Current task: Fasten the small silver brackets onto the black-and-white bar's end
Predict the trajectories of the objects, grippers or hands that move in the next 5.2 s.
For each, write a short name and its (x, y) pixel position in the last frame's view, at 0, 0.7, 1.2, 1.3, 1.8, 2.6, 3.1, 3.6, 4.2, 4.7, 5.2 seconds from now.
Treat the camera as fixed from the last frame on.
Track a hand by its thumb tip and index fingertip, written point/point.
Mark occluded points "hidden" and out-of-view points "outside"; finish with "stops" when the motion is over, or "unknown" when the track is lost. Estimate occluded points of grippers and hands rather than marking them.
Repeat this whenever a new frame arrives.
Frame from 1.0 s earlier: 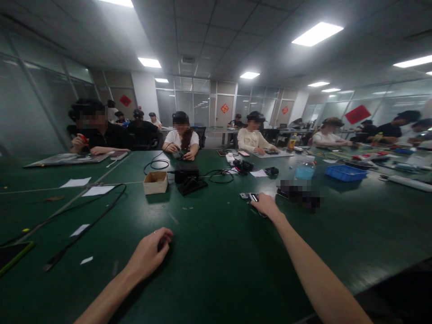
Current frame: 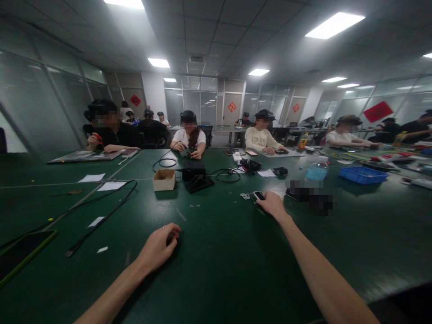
black-and-white bar: (261, 199) (261, 197) (259, 198) (259, 197) (265, 194) (269, 199) (251, 197) (203, 252) (197, 258) stops
left hand: (175, 238)/(181, 234) (175, 239)/(181, 234) (175, 238)/(181, 233) (175, 238)/(181, 234) (175, 239)/(181, 234) (175, 238)/(181, 234) (176, 236)/(181, 230) (185, 240)/(187, 241) (182, 238)/(187, 241) stops
right hand: (258, 200)/(263, 200) (262, 200)/(263, 194) (257, 198)/(262, 197) (258, 197)/(262, 199) (266, 193)/(266, 197) (271, 196)/(271, 203) (249, 198)/(252, 196) (196, 248)/(204, 242) (223, 213)/(227, 205) (260, 190)/(272, 190) (241, 193)/(245, 188)

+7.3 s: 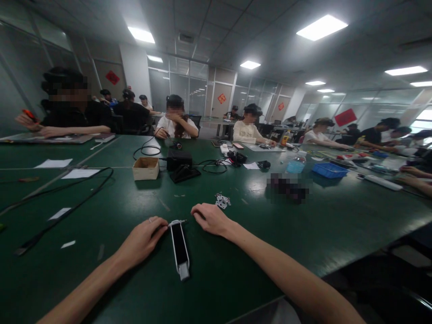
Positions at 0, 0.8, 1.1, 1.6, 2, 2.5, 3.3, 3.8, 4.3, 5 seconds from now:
pile of small silver brackets: (222, 201) (214, 203) (211, 205) (217, 205) stops
right hand: (196, 215)/(193, 214) (210, 205)/(208, 206) (214, 201)/(210, 200) (232, 198)/(229, 199) (230, 199)/(228, 200) (214, 198)/(213, 199) (188, 224)/(184, 222) (188, 221)/(183, 222) (187, 221)/(183, 222) (182, 223)/(178, 224)

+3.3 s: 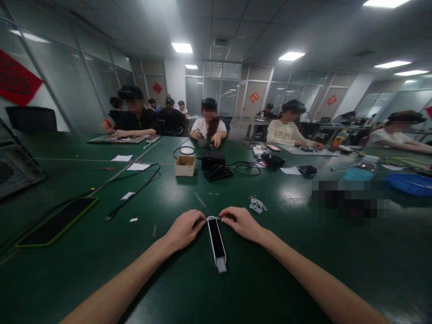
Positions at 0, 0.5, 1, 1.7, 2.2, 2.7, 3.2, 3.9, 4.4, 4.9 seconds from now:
right hand: (223, 220)/(219, 218) (223, 217)/(219, 217) (223, 217)/(219, 217) (219, 218)/(215, 218) (257, 197)/(255, 197) (258, 197)/(256, 198) (255, 195)/(253, 197) (258, 196)/(255, 199) (258, 192)/(255, 195) (224, 217)/(221, 220)

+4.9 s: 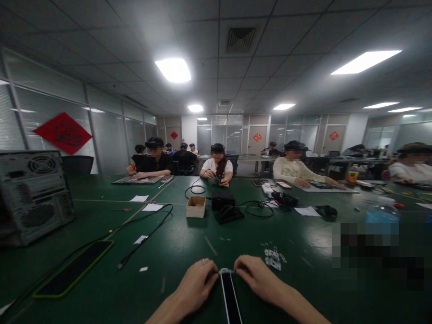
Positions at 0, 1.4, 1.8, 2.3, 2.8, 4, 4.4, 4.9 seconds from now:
left hand: (215, 276)/(217, 278) (215, 274)/(218, 279) (217, 274)/(220, 277) (218, 275)/(220, 278) (220, 273)/(221, 276) (225, 272)/(228, 269) (225, 273)/(229, 270) (223, 275)/(227, 271)
right hand: (239, 270)/(236, 273) (239, 268)/(234, 271) (240, 271)/(235, 271) (236, 276)/(231, 270) (285, 245)/(281, 245) (228, 271)/(228, 271) stops

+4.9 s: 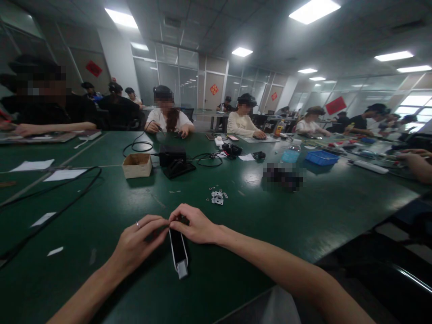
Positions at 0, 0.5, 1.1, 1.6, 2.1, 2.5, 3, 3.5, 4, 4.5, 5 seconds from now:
left hand: (162, 230)/(168, 224) (158, 230)/(160, 229) (162, 228)/(165, 227) stops
right hand: (170, 225)/(170, 223) (187, 220)/(185, 217) (186, 218)/(185, 216) (215, 188)/(214, 189) (190, 212)/(189, 214) (186, 215)/(185, 217) (185, 218)/(184, 217) (183, 219)/(181, 217) (178, 223)/(176, 221) (179, 223)/(178, 221) (200, 199)/(197, 196)

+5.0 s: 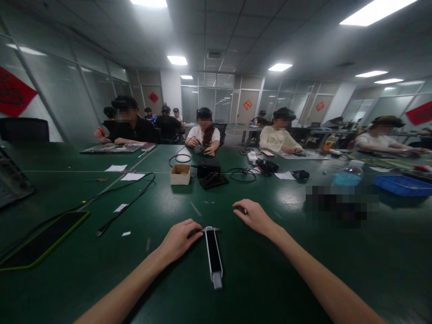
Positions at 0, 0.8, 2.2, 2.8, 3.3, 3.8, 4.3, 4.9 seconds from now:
right hand: (235, 212)/(232, 209) (257, 207)/(255, 209) (213, 230)/(209, 233) (219, 231)/(217, 231) (218, 232)/(217, 231) (263, 207)/(261, 208) (262, 212)/(258, 212) (237, 219)/(236, 219)

